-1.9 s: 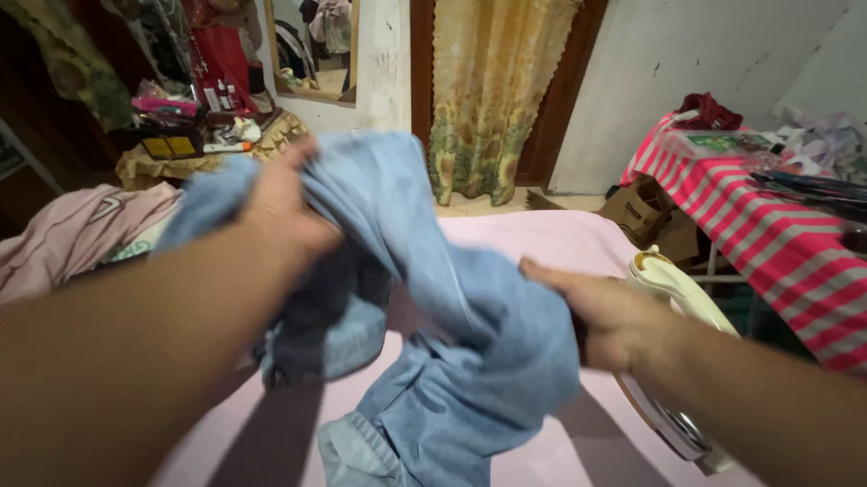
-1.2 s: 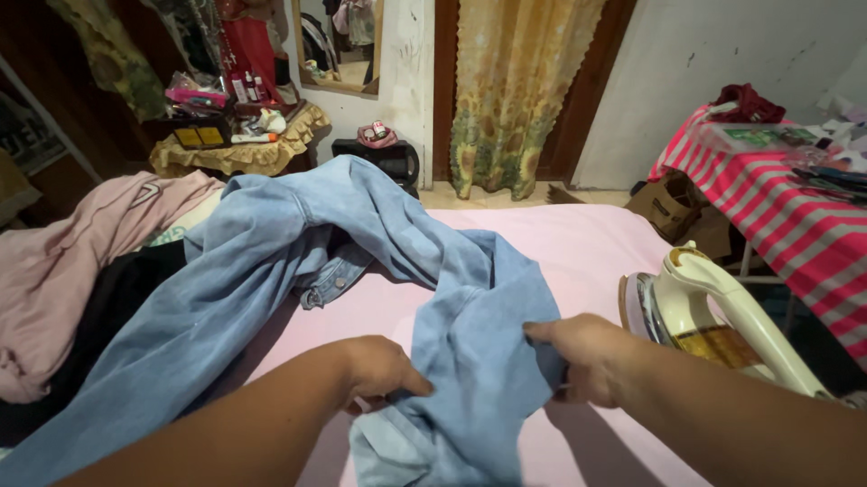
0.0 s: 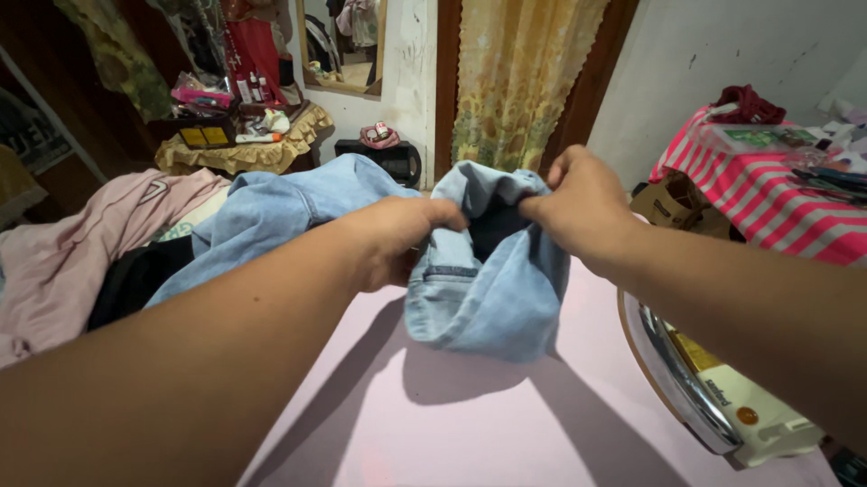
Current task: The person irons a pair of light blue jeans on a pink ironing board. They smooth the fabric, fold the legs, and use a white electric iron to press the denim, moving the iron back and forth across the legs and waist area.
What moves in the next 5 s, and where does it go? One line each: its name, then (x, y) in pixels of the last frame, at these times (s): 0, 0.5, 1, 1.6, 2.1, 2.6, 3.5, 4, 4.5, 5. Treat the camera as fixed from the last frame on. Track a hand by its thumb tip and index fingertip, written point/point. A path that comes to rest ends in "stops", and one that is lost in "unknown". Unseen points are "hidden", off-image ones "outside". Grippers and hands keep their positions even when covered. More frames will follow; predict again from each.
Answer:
light blue jeans: (355, 196) (339, 190) (333, 192) (384, 243) (396, 229) (418, 222) (428, 255) (368, 236) (355, 252) (364, 254)
left hand: (463, 225)/(465, 231) (470, 203)/(476, 197) (447, 190)/(454, 183) (403, 166)/(429, 153) (471, 339)/(473, 347) (423, 240)/(409, 257) (367, 203)/(378, 221) (221, 126)/(199, 139) (275, 164)/(278, 177) (330, 205)/(333, 217)
right hand: (527, 209)/(554, 190) (511, 193)/(504, 197) (542, 174)/(555, 173) (584, 121)/(589, 139) (638, 319)/(621, 305) (567, 350)/(595, 352) (636, 282)/(615, 291) (629, 271)/(648, 266) (570, 376)/(620, 403) (598, 396)/(620, 411)

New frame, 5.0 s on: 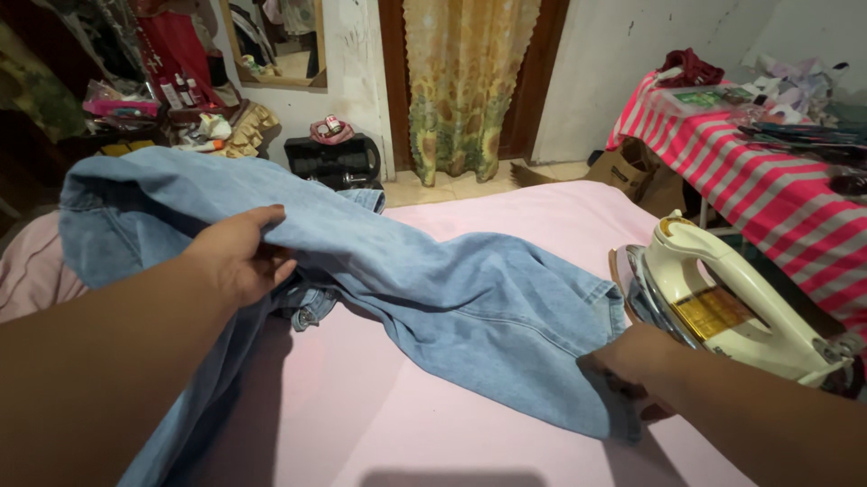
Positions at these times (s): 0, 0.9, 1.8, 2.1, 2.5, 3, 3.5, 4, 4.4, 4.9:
light blue jeans: (325, 257) (288, 177) (307, 262) (316, 273) (341, 303) (358, 308) (362, 305) (351, 290) (334, 272) (318, 262)
left hand: (280, 209)/(286, 222) (202, 72)/(223, 77) (209, 279)/(188, 295) (215, 275)/(179, 278) (348, 254)/(341, 217) (358, 260)/(365, 235) (355, 257)/(351, 244) (343, 222)/(333, 191) (313, 181)/(304, 155) (326, 138)/(298, 115)
right hand: (578, 361)/(599, 372) (651, 24)/(616, 50) (618, 348)/(644, 372) (608, 370)/(625, 381) (593, 296)/(598, 293) (589, 271)/(589, 267) (612, 254)/(620, 249) (633, 204)/(634, 198) (618, 190)/(615, 194) (601, 184)/(617, 181)

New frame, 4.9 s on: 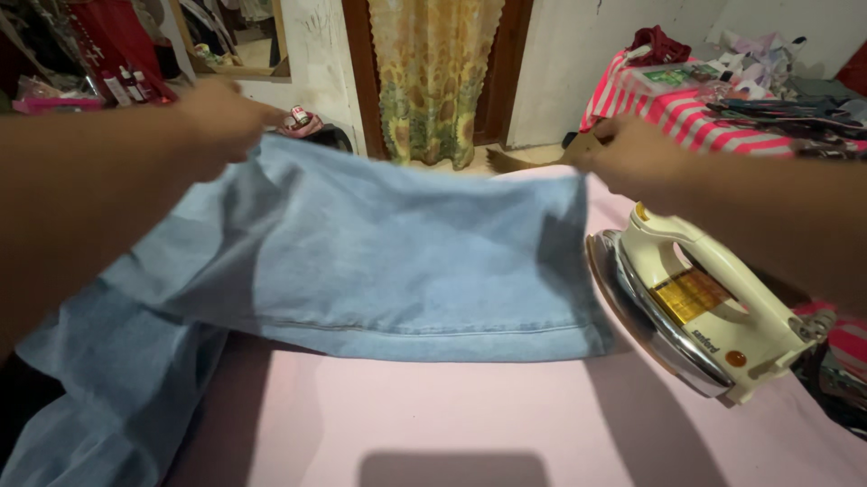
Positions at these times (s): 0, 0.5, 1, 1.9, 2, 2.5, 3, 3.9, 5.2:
light blue jeans: (284, 257) (272, 262) (263, 263) (306, 310) (308, 311) (299, 314) (291, 298) stops
white electric iron: (698, 300) (698, 300) (698, 300) (698, 300) (698, 300) (698, 300) (698, 300) (676, 271) (530, 279)
left hand: (287, 126)/(258, 103) (304, 362)/(348, 299) (286, 313)/(303, 309) (349, 428)/(356, 421) (362, 424)/(364, 415) (288, 281)/(253, 273) (346, 332)/(315, 295) (386, 382)/(360, 322) (386, 412)/(328, 367)
right hand: (574, 166)/(591, 163) (573, 329)/(602, 347) (570, 298)/(578, 310) (612, 328)/(616, 313) (615, 327)/(619, 312) (594, 345)/(611, 346) (590, 285)/(590, 270) (602, 217)/(643, 239) (479, 257)/(506, 232)

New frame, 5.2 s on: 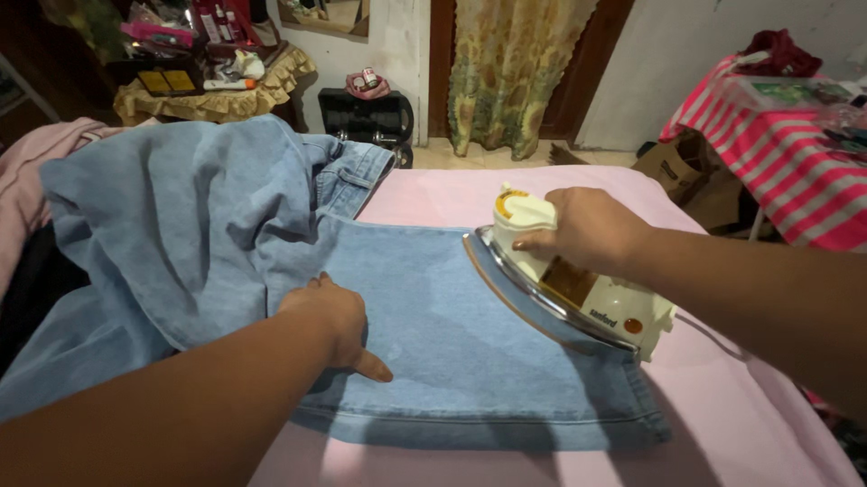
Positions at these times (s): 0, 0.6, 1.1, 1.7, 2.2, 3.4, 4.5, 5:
white electric iron: (572, 281) (549, 339) (540, 291) (553, 332) (547, 284) (625, 281) (551, 314) (507, 306)
left hand: (386, 387)/(340, 329) (379, 376)/(338, 319) (381, 371)/(337, 316) (375, 374)/(338, 324) (377, 375)/(339, 329) (372, 376)/(337, 324) (379, 371)/(333, 305) (388, 377)/(340, 313)
right hand: (515, 250)/(550, 229) (507, 358)/(528, 308) (473, 281)/(513, 243) (494, 339)/(517, 289) (483, 266)/(528, 238) (563, 251)/(599, 206) (494, 321)/(527, 284) (454, 302)/(491, 268)

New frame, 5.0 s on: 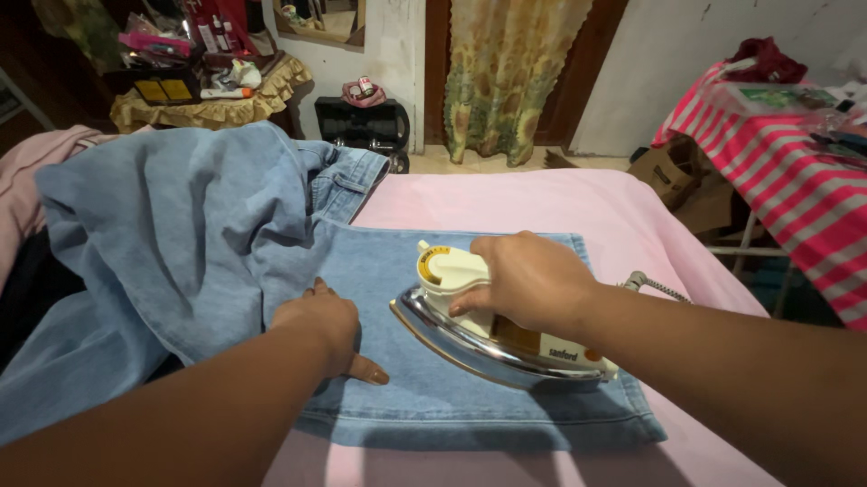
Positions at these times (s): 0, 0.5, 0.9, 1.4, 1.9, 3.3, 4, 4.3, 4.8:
white electric iron: (501, 322) (492, 297) (499, 292) (496, 308) (502, 284) (558, 276) (540, 316) (490, 339) (434, 343)
left hand: (384, 391)/(336, 326) (385, 395)/(337, 328) (384, 398)/(337, 335) (383, 398)/(336, 335) (383, 397)/(337, 330) (364, 397)/(319, 330) (339, 386)/(299, 310) (320, 399)/(252, 319) (322, 407)/(248, 330)
right hand: (450, 317)/(487, 281) (439, 279)/(477, 245) (442, 281)/(461, 244) (442, 301)/(469, 266) (445, 261)/(478, 236) (508, 255)/(541, 216) (491, 316)/(501, 291) (435, 347)/(456, 305) (385, 350)/(402, 310)

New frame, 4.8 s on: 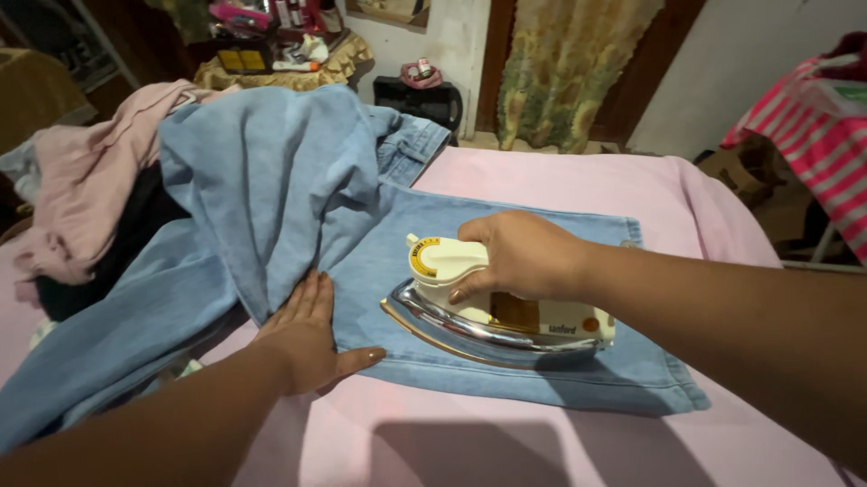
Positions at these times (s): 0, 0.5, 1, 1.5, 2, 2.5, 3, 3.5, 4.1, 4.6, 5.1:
white electric iron: (499, 306) (479, 294) (458, 314) (461, 280) (573, 266) (658, 280) (655, 291) (638, 316) (625, 281) (589, 286) (586, 273)
left hand: (380, 355)/(317, 277) (381, 357)/(316, 281) (377, 358)/(313, 279) (378, 363)/(314, 277) (424, 340)/(378, 255) (438, 362)/(399, 263) (442, 359)/(401, 262) unknown
right hand: (453, 305)/(468, 272) (432, 285)/(455, 248) (424, 313)/(439, 283) (412, 258)/(444, 229) (523, 222)/(566, 209) (606, 236)/(653, 216) (600, 264)/(616, 241) (585, 302)/(608, 264) (571, 253)/(588, 229) (538, 263)/(568, 235) (532, 243)/(552, 214)

